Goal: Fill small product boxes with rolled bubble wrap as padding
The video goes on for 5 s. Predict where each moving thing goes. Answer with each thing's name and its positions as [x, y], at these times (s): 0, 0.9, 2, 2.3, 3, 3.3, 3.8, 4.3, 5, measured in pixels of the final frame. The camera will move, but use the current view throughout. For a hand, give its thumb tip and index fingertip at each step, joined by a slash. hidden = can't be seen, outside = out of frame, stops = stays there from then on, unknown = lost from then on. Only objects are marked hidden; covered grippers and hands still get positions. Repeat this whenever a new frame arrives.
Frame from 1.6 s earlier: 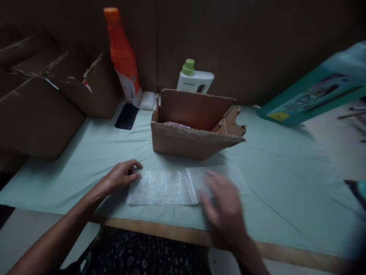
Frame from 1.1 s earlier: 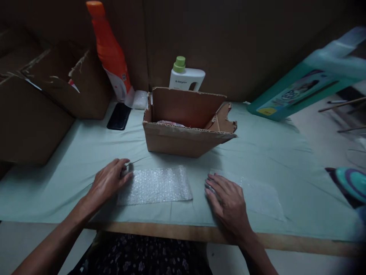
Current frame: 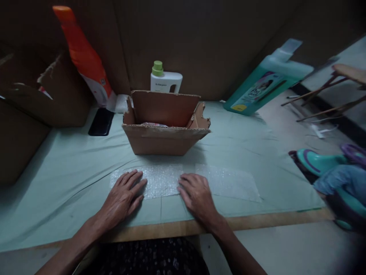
open cardboard box with snack packets: [164, 126] [164, 126] [164, 126] [164, 126] [170, 129] [170, 117] [167, 102] stops
bubble wrap strip: [157, 182] [143, 183] [126, 183] [127, 182] [137, 183] [137, 183] [141, 183] [149, 178] [139, 168]
bubble wrap strip: [229, 183] [216, 209] [147, 183] [151, 184] [158, 184] [158, 184] [157, 182] [163, 200] [145, 188]
left hand: [139, 193]/[147, 181] [169, 209]/[170, 193] [128, 202]/[134, 187] [125, 201]/[133, 189] [140, 151]/[139, 137] [145, 140]/[140, 125] [124, 177]/[127, 164] [145, 164]/[151, 162] [141, 193]/[131, 168]
right hand: [183, 185]/[179, 181] [235, 211]/[237, 189] [164, 172]/[164, 167] [174, 170]/[173, 165] [182, 151]/[186, 146] [181, 135]/[186, 128] [174, 173]/[174, 167] [177, 206]/[178, 181] [163, 177]/[158, 171]

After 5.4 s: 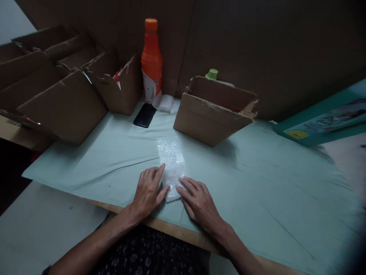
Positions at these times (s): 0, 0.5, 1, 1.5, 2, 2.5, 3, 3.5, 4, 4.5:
open cardboard box with snack packets: [214, 111] [214, 111] [214, 111] [214, 111] [214, 111] [214, 111] [205, 140] [204, 145] [209, 135] [223, 139]
bubble wrap strip: [172, 168] [179, 177] [181, 178] [173, 190] [186, 200] [245, 175] hidden [218, 128] [246, 128] [246, 128]
bubble wrap strip: [174, 186] [177, 194] [180, 189] [175, 192] [187, 201] [245, 176] hidden [219, 127] [246, 128] [246, 128]
left hand: [165, 185]/[165, 166] [164, 190]/[167, 178] [169, 182]/[172, 169] [169, 189]/[158, 170] [180, 200]/[171, 172] [201, 121]/[217, 100] [200, 157]/[209, 157] [198, 166]/[208, 170] [168, 161]/[165, 135] [194, 162]/[181, 132]
right hand: [186, 197]/[177, 189] [187, 204]/[183, 195] [186, 196]/[184, 185] [179, 192]/[175, 183] [189, 194]/[188, 191] [243, 179]/[241, 176] [326, 125]/[334, 117] [217, 130]/[218, 135] [271, 134]/[265, 126] [229, 164]/[230, 161]

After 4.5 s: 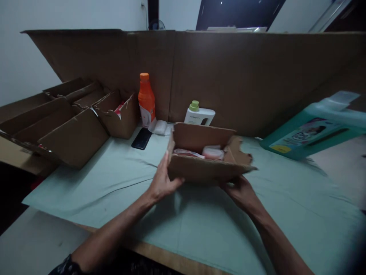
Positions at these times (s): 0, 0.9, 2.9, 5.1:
open cardboard box with snack packets: [205, 157] [92, 146] [97, 141] [97, 141]
bubble wrap strip: [213, 153] [213, 153] [130, 96] [175, 144]
bubble wrap strip: [213, 153] [213, 153] [130, 97] [177, 131]
left hand: [182, 180]/[170, 153] [96, 175]/[76, 168] [112, 87]/[113, 89] [119, 89]/[119, 86]
right hand: [215, 180]/[217, 177] [122, 158]/[124, 141] [172, 175]/[168, 170] [172, 174]/[169, 170]

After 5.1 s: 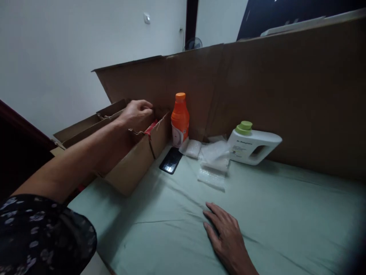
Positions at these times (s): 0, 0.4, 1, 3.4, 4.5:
bubble wrap sheet: hidden hidden [194, 78] [205, 137] [205, 137]
rolled bubble wrap piece: hidden hidden hidden [182, 128] [209, 151]
left hand: [153, 113]/[153, 109] [139, 127]/[140, 126] [173, 109]/[175, 104] [167, 124]/[170, 122] [91, 132]/[87, 134]
right hand: [206, 221]/[202, 213] [207, 222]/[203, 212] [208, 222]/[202, 213] [207, 221]/[202, 214] [203, 162]/[205, 154]

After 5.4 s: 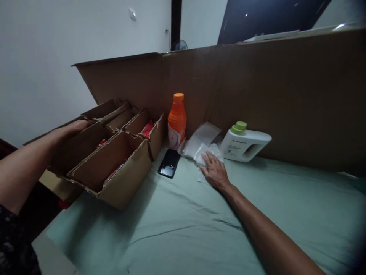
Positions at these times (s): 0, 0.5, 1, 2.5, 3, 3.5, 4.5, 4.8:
long bubble wrap strip: hidden hidden [138, 110] [224, 176] stops
small folded bubble wrap piece: hidden hidden hidden hidden [161, 120] [209, 142] stops
right hand: [202, 165]/[201, 155] [201, 165]/[201, 155] [202, 164]/[203, 154] [200, 163]/[200, 154] [207, 163]/[209, 151] [234, 192]/[232, 176] [227, 212]/[222, 202] [211, 212]/[207, 200]

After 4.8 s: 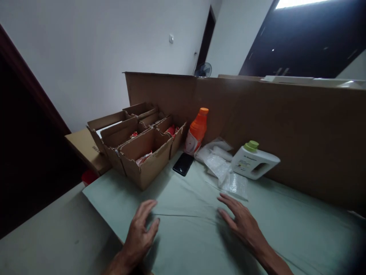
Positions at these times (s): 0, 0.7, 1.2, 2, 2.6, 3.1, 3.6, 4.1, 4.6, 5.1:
open cardboard box with snack packets: [145, 157] [143, 170] [181, 201] [275, 248] [285, 250] [281, 242] [278, 237] [268, 206] stops
long bubble wrap strip: [234, 184] [234, 184] [234, 184] [234, 184] [215, 163] [207, 190] [196, 229] [200, 212] [198, 241] outside
left hand: [155, 218]/[159, 202] [131, 192]/[117, 182] [160, 223]/[151, 206] [206, 192]/[206, 180] [208, 161]/[201, 162] unknown
right hand: [219, 208]/[216, 199] [173, 177]/[170, 175] [218, 256]/[210, 220] [275, 205]/[271, 197] [342, 245]/[349, 255] outside outside/[292, 257] outside outside outside/[313, 272]

